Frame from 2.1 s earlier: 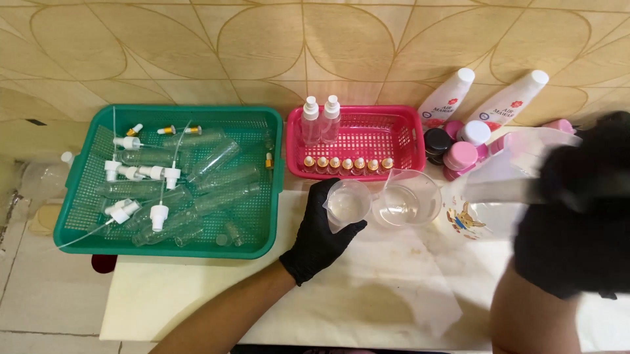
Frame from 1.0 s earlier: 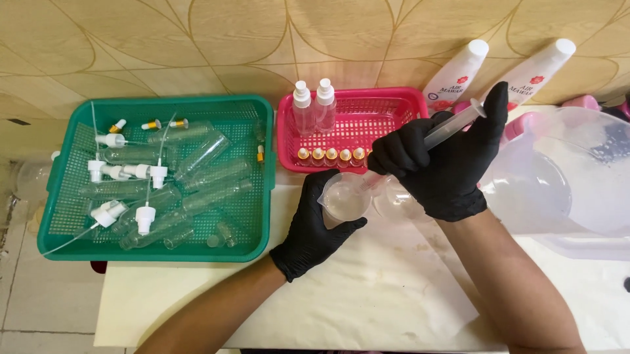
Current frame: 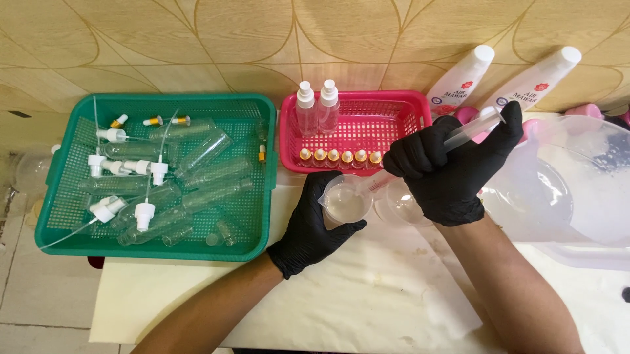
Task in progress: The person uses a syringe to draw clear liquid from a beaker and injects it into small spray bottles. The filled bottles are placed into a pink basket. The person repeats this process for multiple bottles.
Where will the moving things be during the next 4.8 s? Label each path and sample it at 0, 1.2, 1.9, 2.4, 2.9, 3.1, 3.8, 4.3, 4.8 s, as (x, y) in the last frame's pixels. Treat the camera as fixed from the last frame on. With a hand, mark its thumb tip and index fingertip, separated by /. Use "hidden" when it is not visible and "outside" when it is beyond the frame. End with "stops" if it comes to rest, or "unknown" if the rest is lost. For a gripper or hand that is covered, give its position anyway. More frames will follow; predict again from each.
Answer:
right hand: (505, 105)/(449, 155) (501, 104)/(451, 154) (495, 106)/(451, 156) (494, 107)/(449, 158) (494, 107)/(448, 161) (491, 109)/(446, 160) stops

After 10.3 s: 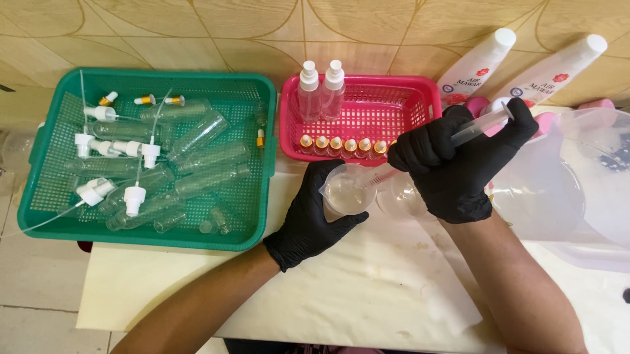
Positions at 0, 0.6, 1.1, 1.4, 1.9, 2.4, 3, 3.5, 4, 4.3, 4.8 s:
right hand: (505, 97)/(459, 147) (519, 93)/(457, 149) (507, 97)/(455, 149) (505, 99)/(456, 150) (504, 99)/(457, 148) (499, 99)/(457, 148) stops

